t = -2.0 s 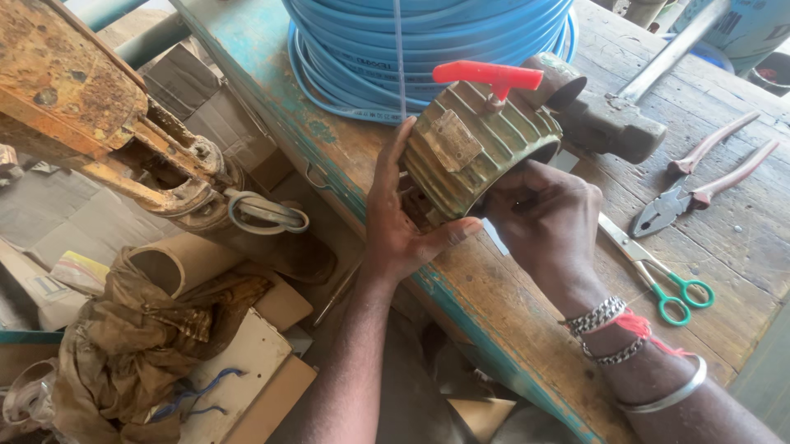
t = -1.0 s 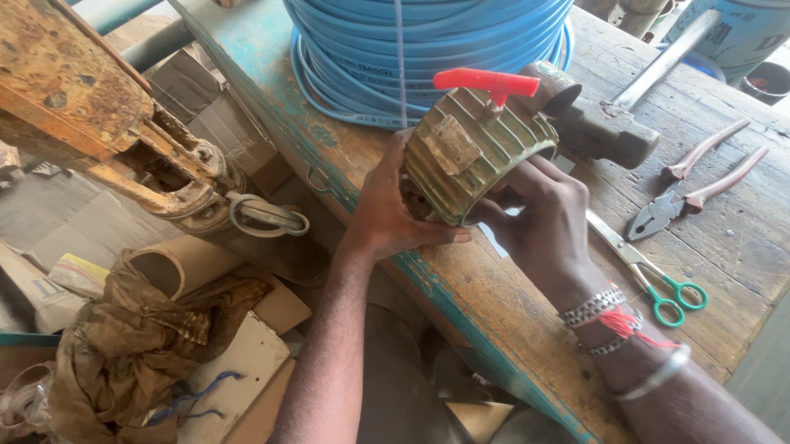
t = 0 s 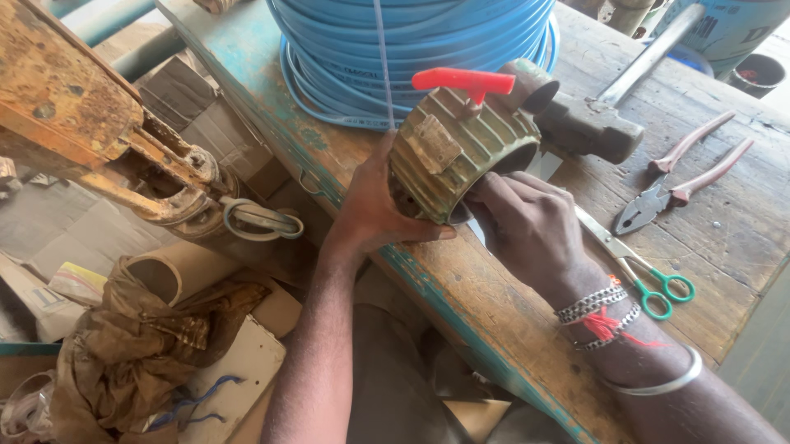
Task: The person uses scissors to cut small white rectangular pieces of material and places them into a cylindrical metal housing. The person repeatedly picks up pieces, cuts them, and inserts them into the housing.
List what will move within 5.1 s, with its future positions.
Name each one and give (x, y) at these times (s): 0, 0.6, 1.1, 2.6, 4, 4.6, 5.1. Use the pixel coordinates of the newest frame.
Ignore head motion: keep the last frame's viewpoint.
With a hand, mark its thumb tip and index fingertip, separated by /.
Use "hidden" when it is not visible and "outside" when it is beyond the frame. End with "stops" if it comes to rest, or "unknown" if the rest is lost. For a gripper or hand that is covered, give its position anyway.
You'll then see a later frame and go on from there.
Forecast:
finned cylindrical metal housing with red handle: (463, 150) (464, 155) (462, 153) (451, 162) (447, 161) (461, 153) (452, 151)
small white rectangular piece: hidden (476, 192) (475, 187) (476, 182) (478, 181) (398, 181) (425, 216)
left hand: (454, 231)/(417, 122) (456, 230)/(421, 124) (454, 230)/(422, 123) (444, 130)/(440, 133) (451, 117)/(443, 140) (455, 205)/(384, 129) (488, 247)/(463, 222)
right hand: (465, 198)/(474, 194) (513, 249)/(483, 198) (514, 258)/(487, 188) (512, 247)/(488, 198) (508, 253)/(488, 201) (594, 170)/(588, 165) (673, 289)/(686, 268)

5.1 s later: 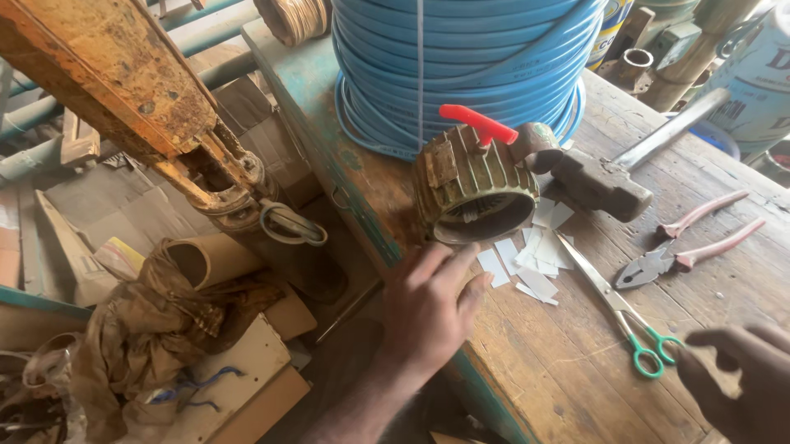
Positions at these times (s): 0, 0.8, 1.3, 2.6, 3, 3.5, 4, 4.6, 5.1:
green-handled scissors: (616, 301) (643, 349) (694, 382) (566, 390) (568, 381) (602, 383) (619, 311) (604, 301) (604, 301)
small white rectangular piece: (436, 238) (464, 284) (445, 299) (494, 308) (503, 303) (509, 292) (516, 308) (477, 304) (483, 228)
left hand: (489, 275)/(470, 249) (478, 287)/(462, 277) (452, 300)/(451, 296) (501, 303)/(497, 262) (511, 298)/(507, 257) (519, 290)/(515, 269) (502, 303)/(506, 296) (471, 296)/(468, 288) (439, 233)/(417, 134)
right hand: (670, 347)/(684, 328) (680, 395)/(686, 397) (701, 394)/(706, 395) (588, 421)/(587, 418) (587, 422)/(587, 419) (610, 431)/(607, 423) (664, 359)/(669, 330) (476, 329)/(470, 291) (479, 231)/(481, 217)

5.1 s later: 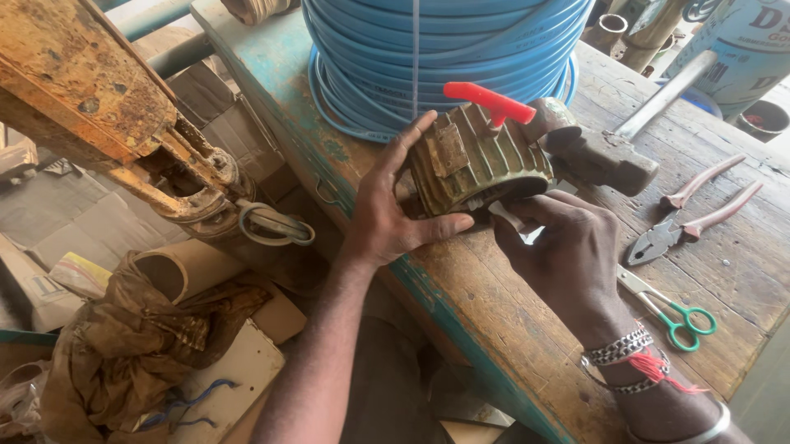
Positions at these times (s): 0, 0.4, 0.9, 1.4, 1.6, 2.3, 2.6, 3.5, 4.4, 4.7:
left hand: (467, 226)/(428, 114) (481, 243)/(415, 135) (479, 235)/(434, 152) (480, 237)/(438, 161) (482, 237)/(441, 162) (481, 239)/(442, 164) (483, 239)/(444, 165) (483, 250)/(439, 127) (480, 243)/(432, 149) (459, 234)/(414, 145)
right hand: (500, 218)/(501, 203) (503, 208)/(509, 202) (501, 209)/(501, 202) (502, 207)/(493, 198) (503, 215)/(489, 202) (500, 220)/(497, 210) (498, 217)/(496, 212) (546, 273)/(509, 207) (588, 223)/(583, 206) (672, 305)/(680, 287)

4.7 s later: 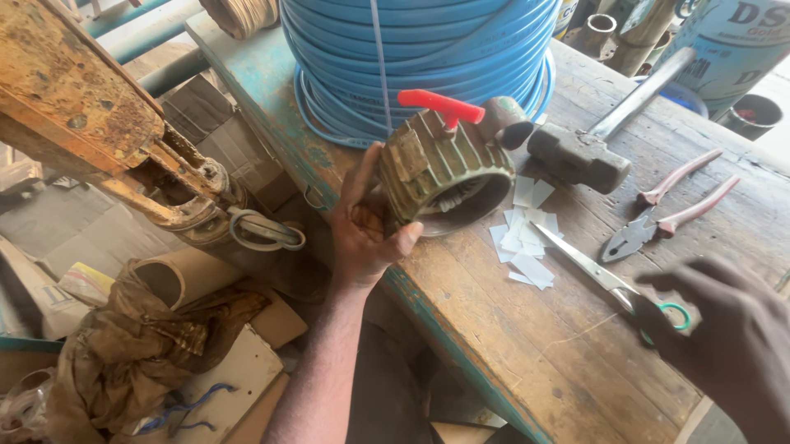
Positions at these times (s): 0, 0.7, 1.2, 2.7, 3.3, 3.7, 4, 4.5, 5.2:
green-handled scissors: (609, 281) (635, 317) (653, 328) (544, 339) (538, 339) (540, 335) (539, 336) (612, 309) (579, 272)
small white rectangular piece: hidden hidden hidden (469, 273) (469, 274) (470, 272) (469, 272) (462, 273) (473, 301)
left hand: (414, 228)/(373, 145) (519, 271)/(532, 258) (522, 275)/(538, 266) (475, 267)/(464, 232) (478, 269)/(464, 231) (479, 266)/(466, 229) (478, 265)/(467, 229) (463, 270)/(464, 261) (482, 298)/(462, 275)
right hand: (635, 296)/(642, 278) (687, 366)/(685, 339) (693, 399)/(706, 386) (595, 393)/(572, 402) (590, 392)/(563, 404) (611, 381)/(569, 387) (589, 402)/(568, 388) (645, 367)/(645, 357) (483, 330)/(480, 296)

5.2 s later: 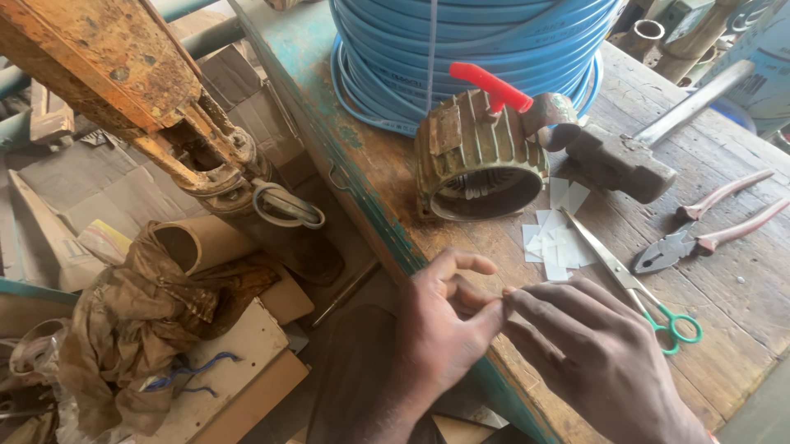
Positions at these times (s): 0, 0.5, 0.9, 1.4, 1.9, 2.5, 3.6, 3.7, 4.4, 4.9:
small white rectangular piece: (504, 303) (507, 251) (528, 217) hidden hidden hidden hidden hidden hidden hidden
left hand: (513, 301)/(493, 274) (452, 220)/(419, 194) (480, 214)/(435, 118) (481, 219)/(418, 130) (481, 218)/(417, 131) (481, 219)/(414, 132) (474, 212)/(424, 134) (471, 213)/(431, 136) (459, 216)/(420, 134) (460, 217)/(421, 133)
right hand: (512, 334)/(513, 298) (496, 265)/(503, 242) (525, 223)/(533, 211) (499, 204)/(504, 193) (499, 208)/(498, 198) (495, 206)/(499, 184) (517, 212)/(500, 199) (514, 213)/(497, 200) (538, 259)/(507, 210) (530, 261)/(500, 198)

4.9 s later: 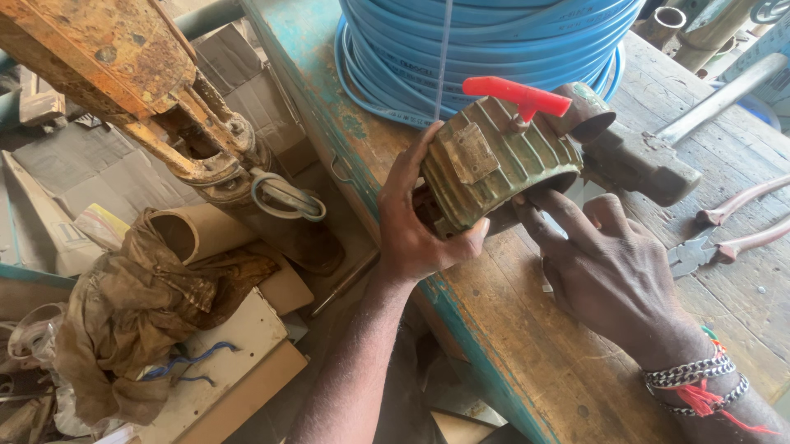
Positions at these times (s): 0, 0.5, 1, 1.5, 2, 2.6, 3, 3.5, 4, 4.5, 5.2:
finned cylindrical metal housing with red handle: (499, 162) (500, 163) (517, 163) (514, 163) (507, 165) (497, 166) (498, 167) (496, 168) (495, 166) (498, 173) (498, 173)
green-handled scissors: (666, 301) (666, 301) (666, 301) (666, 301) (666, 301) (666, 301) (666, 301) (666, 301) (666, 301) (666, 301) (634, 285)
small white rectangular piece: hidden hidden hidden hidden hidden hidden hidden hidden (517, 231) (536, 320) (532, 312)
left hand: (474, 220)/(435, 129) (478, 227)/(438, 129) (492, 244)/(420, 96) (492, 242)/(440, 98) (491, 235)/(467, 122) (484, 237)/(459, 133) (482, 235)/(461, 133) (485, 236)/(460, 136) (483, 233)/(455, 133) (551, 328)/(536, 296) (537, 308)/(527, 299)
right hand: (545, 266)/(516, 199) (549, 266)/(519, 202) (553, 265)/(531, 212) (550, 272)/(528, 208) (542, 238)/(527, 208) (511, 216)/(506, 207) (562, 272)/(567, 281) (511, 223)/(501, 215) (528, 255)/(534, 266) (571, 357)/(568, 320) (698, 352)/(700, 348)

